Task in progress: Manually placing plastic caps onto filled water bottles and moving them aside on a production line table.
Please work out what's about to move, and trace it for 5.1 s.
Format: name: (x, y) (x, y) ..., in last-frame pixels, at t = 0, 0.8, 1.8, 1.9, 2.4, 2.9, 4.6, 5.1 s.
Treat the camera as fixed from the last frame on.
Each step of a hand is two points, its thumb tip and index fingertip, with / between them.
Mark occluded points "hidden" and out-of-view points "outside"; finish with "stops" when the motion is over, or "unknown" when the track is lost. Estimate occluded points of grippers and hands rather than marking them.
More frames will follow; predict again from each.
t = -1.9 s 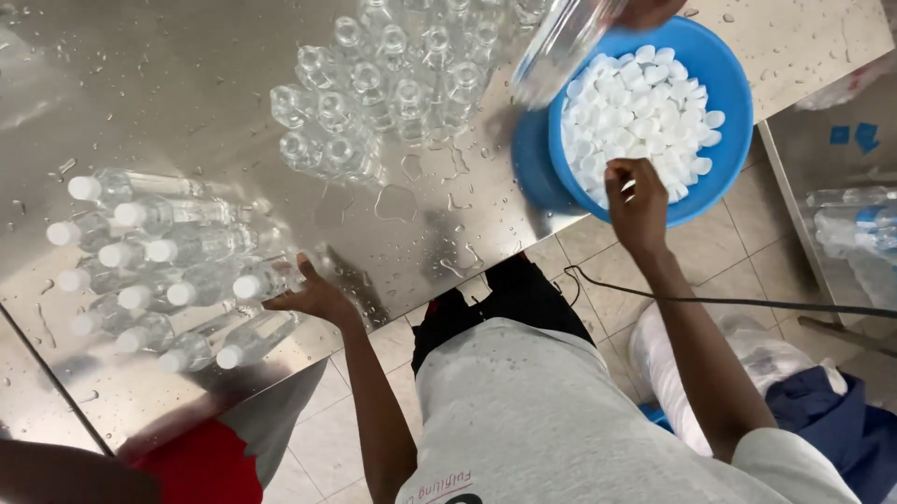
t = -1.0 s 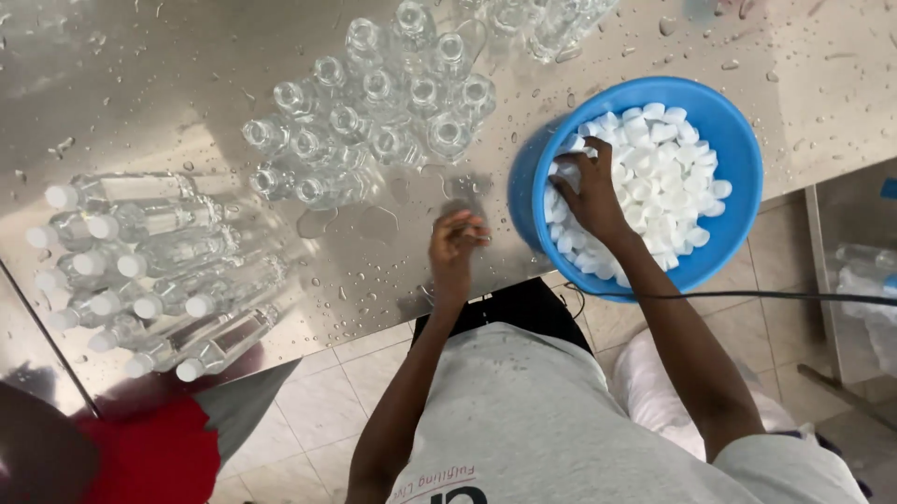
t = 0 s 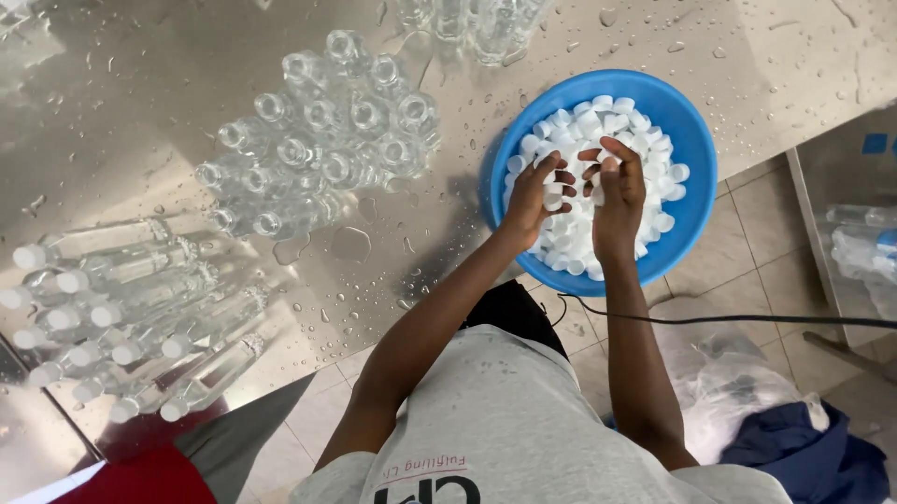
white bottle cap: hidden (312, 260) (212, 216) (209, 215) (206, 219) stops
white bottle cap: hidden (459, 181) (246, 225) (247, 223) (247, 223) (258, 227) stops
white bottle cap: hidden hidden hidden hidden hidden (201, 275) hidden (196, 177)
white bottle cap: hidden hidden hidden hidden hidden (342, 261) hidden (329, 169)
left hand: (555, 153)/(566, 163) (321, 261)/(328, 239) (196, 215)/(206, 197) (195, 215)/(206, 196) (194, 217)/(208, 202) (178, 253)/(173, 231) unknown
right hand: (611, 157)/(603, 136) (465, 173)/(447, 170) (231, 234)/(230, 223) (235, 231)/(232, 223) (238, 226)/(232, 222) (290, 248)/(285, 230) unknown

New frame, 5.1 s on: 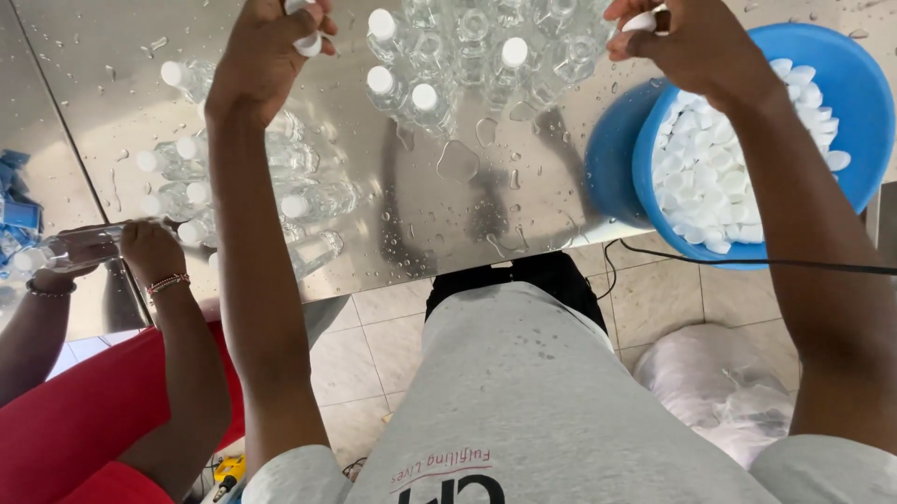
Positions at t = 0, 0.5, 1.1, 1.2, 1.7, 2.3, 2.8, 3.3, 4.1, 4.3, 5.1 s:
white bottle cap: (299, 6) (463, 37) (432, 41) (433, 35) (434, 44) (432, 48) stops
white bottle cap: (639, 24) (583, 44) (583, 49) stops
white bottle cap: hidden hidden hidden hidden hidden hidden hidden hidden (712, 136) (714, 127) (517, 63)
white bottle cap: hidden hidden hidden hidden hidden hidden hidden hidden (805, 139) (799, 138) (787, 84)
left hand: (320, 19)/(321, 8) (473, 33)/(487, 16) (445, 47)/(438, 23) (447, 35)/(440, 20) (452, 44)/(438, 29) (481, 61)/(490, 20) (675, 149)/(690, 132) (660, 159)/(669, 153) (720, 137)/(737, 135) (718, 131)/(733, 130) (528, 83)/(519, 47)
right hand: (616, 39)/(612, 23) (570, 40)/(575, 28) (580, 32)/(575, 38) (579, 31)/(572, 36) (586, 20)/(571, 32) (664, 125)/(701, 85) (708, 130)/(705, 123) (682, 178)/(697, 157) (824, 132)/(792, 126) (818, 135)/(801, 123) (786, 78)/(774, 74)

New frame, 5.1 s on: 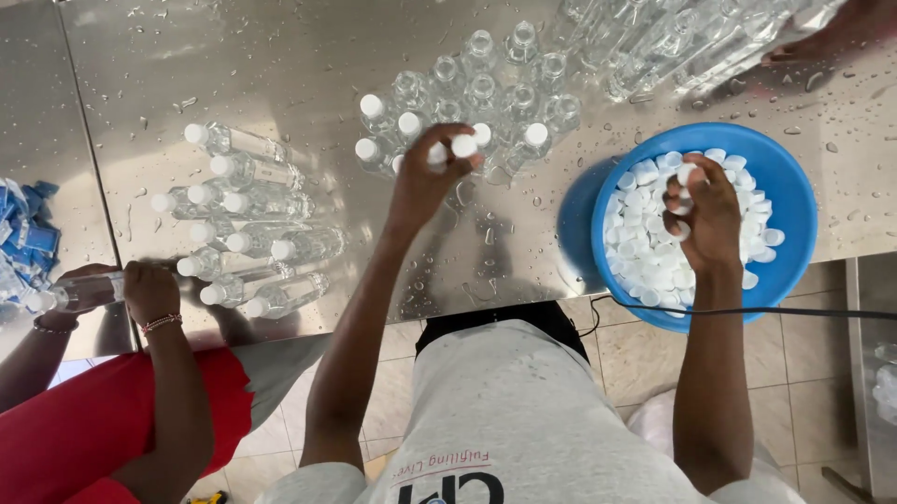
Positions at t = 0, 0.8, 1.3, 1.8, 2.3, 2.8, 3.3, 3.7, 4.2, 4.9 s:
white bottle cap: (464, 144) (437, 110) (440, 103) (440, 103) (439, 105) stops
white bottle cap: (688, 174) (573, 105) (561, 99) (554, 98) (550, 103) (558, 105) stops
white bottle cap: hidden hidden hidden hidden hidden (405, 131) (389, 74) (404, 72) (399, 81) (385, 99)
white bottle cap: hidden hidden hidden hidden hidden (616, 87) (565, 55) (544, 62) stops
left hand: (475, 159)/(468, 131) (442, 104)/(447, 98) (446, 98)/(451, 89) (444, 100)/(454, 94) (448, 104)/(453, 94) (427, 144)/(413, 124) (394, 71)/(387, 67) (420, 79)/(411, 67) (410, 81)/(408, 75) (364, 84)/(377, 60)
right hand: (689, 169)/(683, 163) (569, 96)/(556, 98) (556, 85)/(554, 96) (546, 93)/(553, 97) (545, 96)/(550, 99) (605, 87)/(594, 85) (552, 68)/(555, 40) (533, 72)/(532, 59) (541, 58)/(533, 63) (603, 64)/(602, 42)

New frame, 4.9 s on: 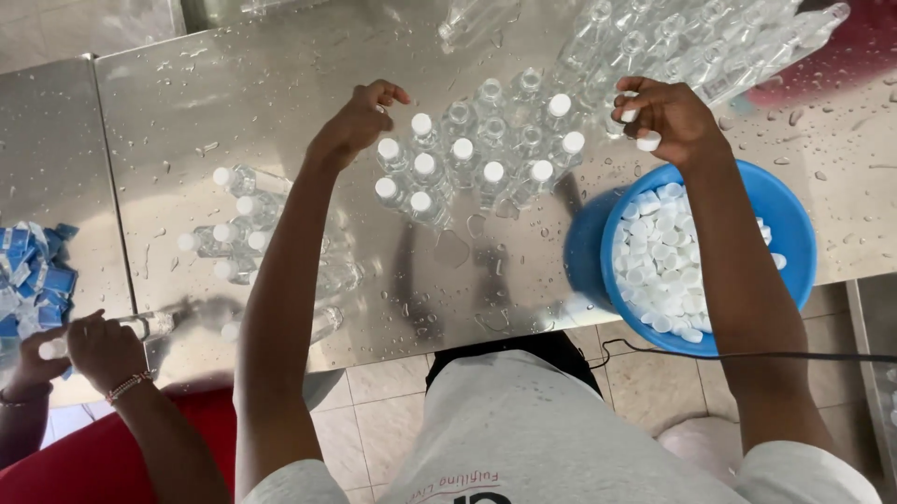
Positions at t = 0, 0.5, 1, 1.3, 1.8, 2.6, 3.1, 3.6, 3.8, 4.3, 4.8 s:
clear water bottle: (430, 211) (430, 211) (430, 211) (430, 211) (430, 211) hidden hidden (445, 211) (445, 217) (448, 274) (435, 337)
white bottle cap: (421, 202) (421, 202) (421, 202) (421, 202) (421, 202) (421, 202) (434, 201) (444, 201) (444, 206) (452, 233) (484, 303)
white bottle cap: hidden (454, 102) (465, 116) (470, 115) (468, 115) stops
white bottle cap: (628, 113) (581, 126) (539, 138) (539, 134) (540, 135) hidden hidden hidden hidden (521, 145) (521, 145)
white bottle cap: (648, 141) hidden hidden hidden hidden (495, 128) (506, 124) (505, 134) (504, 133) (484, 137) (484, 137)
left hand: (396, 126)/(408, 105) (467, 100)/(467, 106) (483, 107)/(481, 105) (486, 106)/(480, 107) (487, 103)/(477, 107) (484, 132)/(486, 122) (430, 189)/(430, 176) (462, 212)/(417, 212) (458, 218)/(419, 210) (456, 295)/(444, 254) (445, 343)/(471, 310)
right hand: (621, 107)/(618, 87) (574, 125)/(560, 119) (535, 152)/(525, 135) (533, 144)/(530, 139) (538, 148)/(532, 142) (482, 108)/(469, 91) (486, 141)/(488, 116) (490, 128)/(493, 124) (492, 125)/(494, 122) (454, 229)/(433, 210) (477, 328)/(492, 302)

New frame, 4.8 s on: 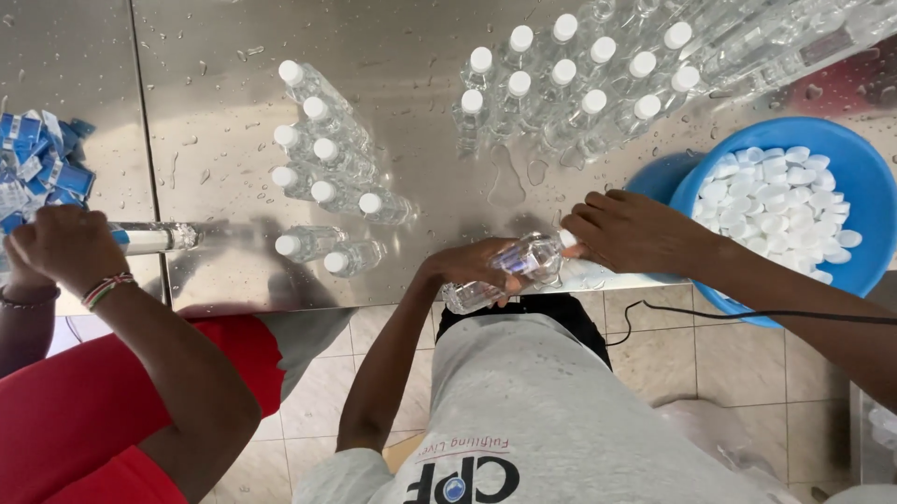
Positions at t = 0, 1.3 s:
clear water bottle: (505, 272) (413, 261)
white bottle cap: (568, 238) (395, 253)
left hand: (515, 279)/(542, 249) (431, 265)/(382, 260)
right hand: (567, 260)/(581, 236) (390, 267)/(389, 245)

